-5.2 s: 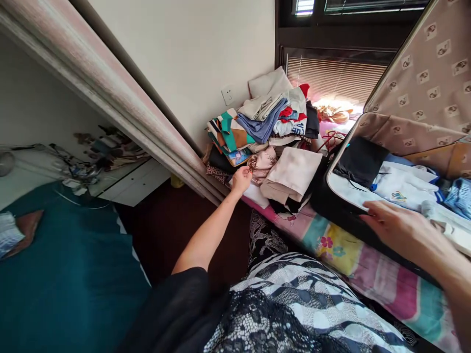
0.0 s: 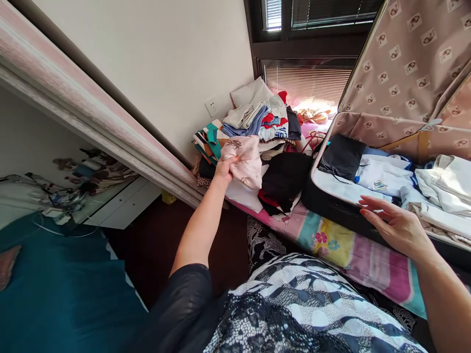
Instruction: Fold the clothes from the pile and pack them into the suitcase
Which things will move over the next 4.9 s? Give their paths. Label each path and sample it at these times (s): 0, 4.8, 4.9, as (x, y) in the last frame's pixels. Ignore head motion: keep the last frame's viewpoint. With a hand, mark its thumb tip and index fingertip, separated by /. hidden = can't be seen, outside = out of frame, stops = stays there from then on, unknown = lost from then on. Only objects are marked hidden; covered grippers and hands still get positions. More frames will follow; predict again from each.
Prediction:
pink patterned garment: (244, 160) (335, 189) (342, 186)
right hand: (362, 212)/(358, 200) (355, 207)/(338, 195) (361, 199)/(353, 184)

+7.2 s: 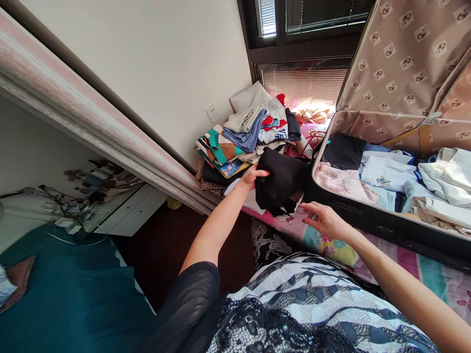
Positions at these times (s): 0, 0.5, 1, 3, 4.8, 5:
black garment: (281, 180) (271, 190) (257, 203) (433, 145) (386, 164) (399, 158)
right hand: (303, 220)/(295, 210) (297, 188)/(293, 152) (298, 203)/(296, 199) outside/(455, 61) (375, 181)/(386, 171) unknown

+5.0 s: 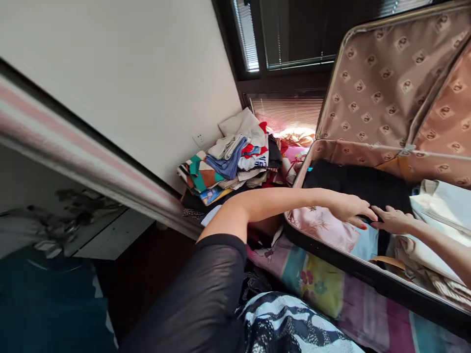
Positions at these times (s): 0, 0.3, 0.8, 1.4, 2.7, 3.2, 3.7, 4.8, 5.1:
red and brown knit garment: (263, 211) (263, 211) (263, 211) (261, 214) (281, 169) (333, 164) (325, 174) stops
white folded garment: hidden hidden hidden hidden (264, 226) (264, 226) (264, 226) (268, 215) (266, 216)
left hand: (359, 228)/(363, 228) (255, 182)/(258, 175) (240, 153)/(229, 143) (266, 210)/(258, 206) (259, 176)/(261, 174) unknown

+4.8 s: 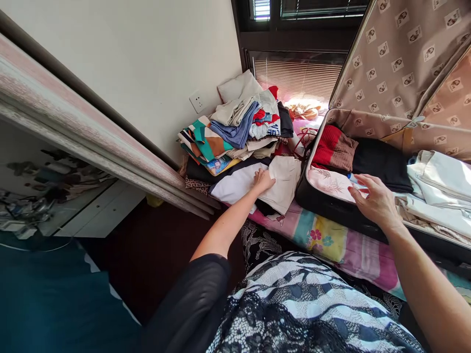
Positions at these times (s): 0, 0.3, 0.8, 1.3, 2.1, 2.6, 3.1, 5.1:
white folded garment: (282, 182) (280, 183) (281, 182) (306, 141) (402, 141) (379, 161) hidden (430, 157)
white garment with pink print: hidden hidden hidden (281, 195) (281, 195) (281, 195) (281, 195) (353, 150)
left hand: (275, 181)/(270, 176) (280, 183)/(273, 177) (279, 181)/(277, 176) (286, 143)/(289, 127) (393, 143)/(393, 127) (391, 157)/(386, 151) (316, 143)/(317, 142) (295, 206)/(311, 199)
right hand: (351, 185)/(350, 176) (348, 185)/(348, 176) (346, 187)/(344, 179) (367, 157)/(336, 164) (407, 151)/(416, 135) (380, 169)/(386, 161) unknown

